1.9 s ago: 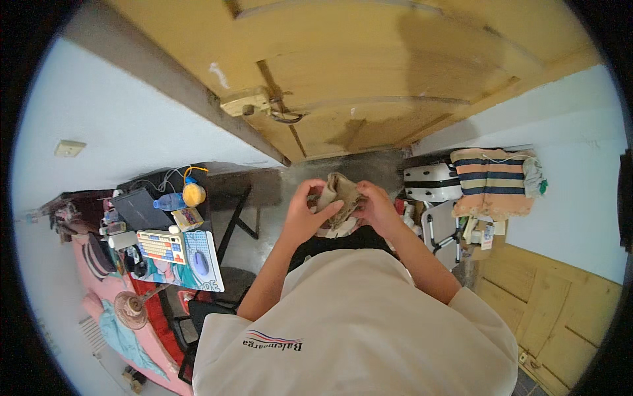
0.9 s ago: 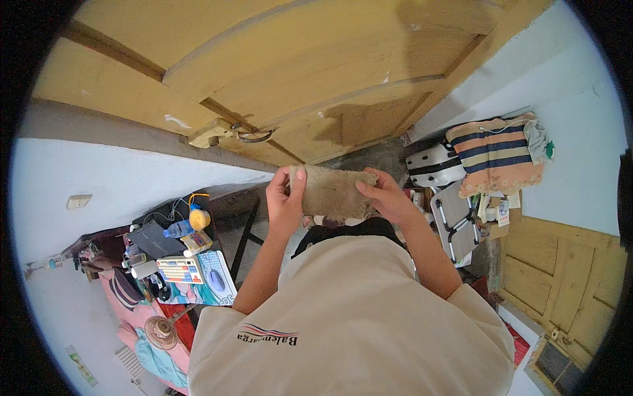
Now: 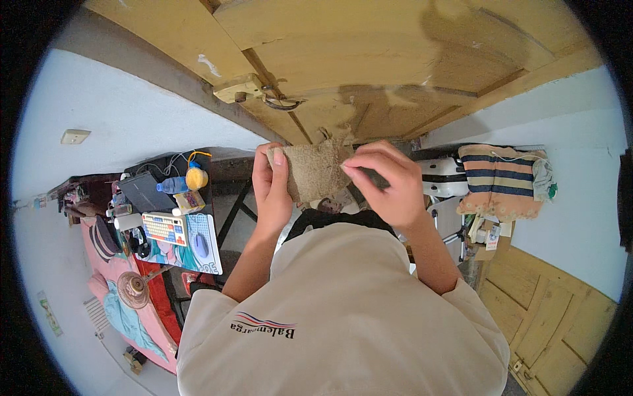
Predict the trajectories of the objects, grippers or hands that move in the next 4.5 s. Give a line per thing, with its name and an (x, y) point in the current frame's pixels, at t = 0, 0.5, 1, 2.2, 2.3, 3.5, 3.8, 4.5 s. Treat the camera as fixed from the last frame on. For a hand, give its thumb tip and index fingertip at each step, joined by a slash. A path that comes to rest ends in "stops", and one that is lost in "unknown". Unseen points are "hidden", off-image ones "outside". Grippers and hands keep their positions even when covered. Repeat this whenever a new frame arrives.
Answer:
brown cleaning cloth: (313, 171) (313, 175) (314, 176) (304, 171) (304, 171) (307, 174) (308, 174) (347, 185)
left hand: (277, 151)/(285, 150) (278, 156)/(289, 152) (288, 160)/(293, 155) (263, 155)/(272, 149) (262, 155)/(272, 149) (267, 158)/(276, 154) (268, 158)/(278, 153) (335, 180)/(340, 172)
right hand: (350, 169)/(354, 161) (341, 174)/(341, 166) (344, 175)/(345, 169) (396, 156)/(399, 142) (397, 157)/(399, 142) (414, 164)/(415, 156) (436, 187)/(433, 173) (384, 173)/(360, 159)

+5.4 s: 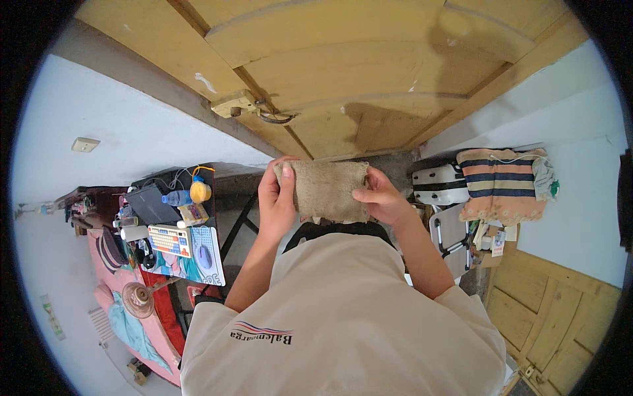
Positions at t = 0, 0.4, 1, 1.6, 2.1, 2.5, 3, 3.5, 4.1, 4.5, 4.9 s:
brown cleaning cloth: (328, 190) (327, 193) (338, 186) (335, 197) (357, 197) (394, 193) (409, 193) (402, 199) (387, 201) (365, 217) (340, 228)
left hand: (289, 167)/(298, 160) (288, 164)/(300, 158) (326, 190)/(319, 166) (335, 205)/(334, 185) (342, 190)/(334, 169) (271, 120)/(274, 126) (273, 113)/(281, 119) (269, 106)/(276, 110) (275, 107)/(284, 110) (283, 106)/(292, 110) (284, 107)/(291, 115)
right hand: (354, 189)/(346, 166) (353, 190)/(350, 171) (341, 188)/(345, 173) (342, 202)/(347, 181) (364, 192)/(359, 187) (405, 189)/(399, 183) (420, 189)/(413, 183) (413, 196)/(408, 189) (396, 196)/(393, 189) (373, 211)/(375, 204) (343, 224)/(350, 217)

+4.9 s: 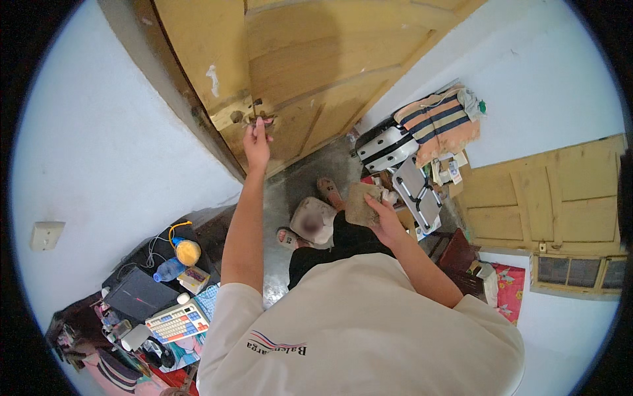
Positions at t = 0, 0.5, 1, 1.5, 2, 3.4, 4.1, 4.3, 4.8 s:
brown cleaning cloth: (363, 204) (359, 211) (382, 186) (406, 146) (412, 133) (481, 38) hidden hidden hidden
left hand: (259, 120)/(266, 127) (254, 123)/(262, 124) (246, 126)/(253, 129) (219, 137)/(222, 139) (213, 142)/(216, 146) (229, 144)/(218, 145) (245, 131)/(243, 130) (241, 131)/(239, 130) (244, 137)/(242, 133)
right hand: (367, 198)/(363, 193) (364, 203)/(359, 202) (387, 181)/(378, 178) (408, 144)/(399, 141) (414, 131)/(407, 129) (481, 40)/(477, 30) unknown

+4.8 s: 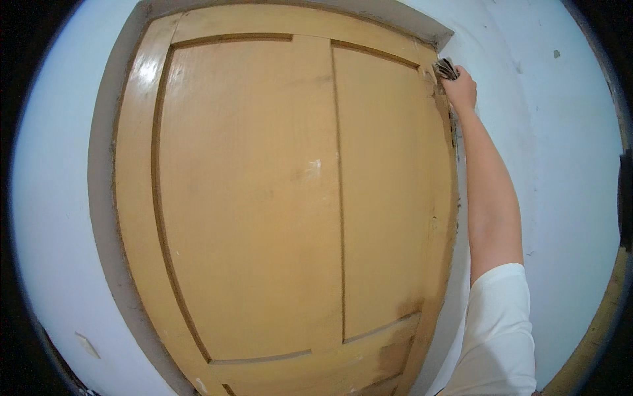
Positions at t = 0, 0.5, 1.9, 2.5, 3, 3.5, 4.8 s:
brown cleaning cloth: (445, 72) (436, 58) (389, 39) (389, 40) hidden hidden (297, 25)
left hand: outside outside outside outside (295, 385)/(274, 363) (296, 389)/(260, 373) unknown
right hand: (443, 76)/(450, 69) (438, 64)/(441, 53) (401, 44)/(393, 26) (382, 34)/(389, 27) unknown

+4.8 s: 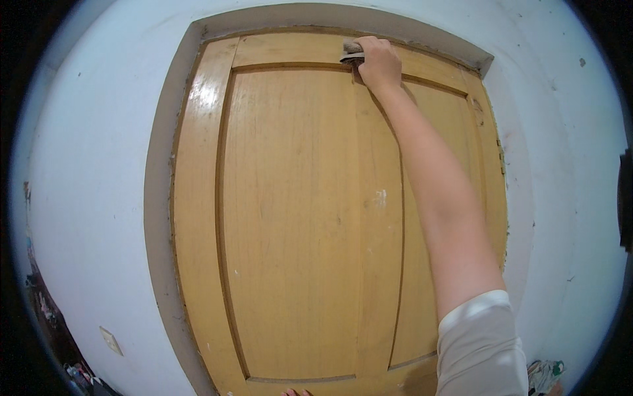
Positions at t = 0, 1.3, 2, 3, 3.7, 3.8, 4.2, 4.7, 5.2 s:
brown cleaning cloth: (354, 53) (381, 94) (377, 110) (379, 128) (371, 170) (371, 161) (383, 85) (394, 135) (401, 197)
right hand: (367, 56)/(357, 41) (397, 97)/(379, 79) (391, 113)/(374, 94) (400, 133)/(376, 113) (384, 164)/(368, 151) (383, 158)/(367, 143) (400, 89)/(382, 69) (411, 137)/(390, 120) (416, 195)/(396, 180)

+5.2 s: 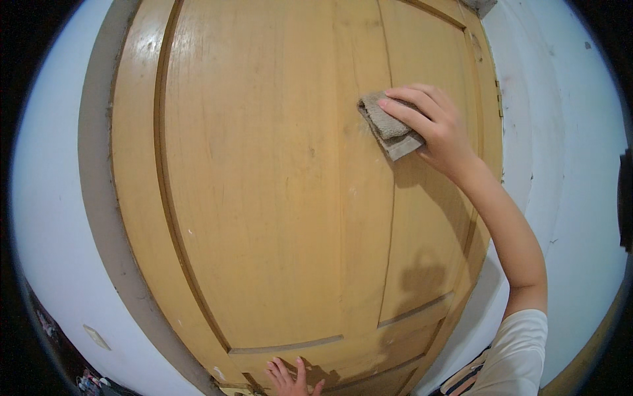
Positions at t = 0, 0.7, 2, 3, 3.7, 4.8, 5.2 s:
brown cleaning cloth: (392, 125) (384, 95) (367, 60) (355, 119) (363, 146) (336, 145) (344, 230)
right hand: (409, 125)/(388, 102) (411, 100)/(385, 74) (387, 66)/(368, 41) (377, 107)/(354, 93) (381, 143)/(361, 126) (359, 142)/(332, 123) (360, 233)/(338, 219)

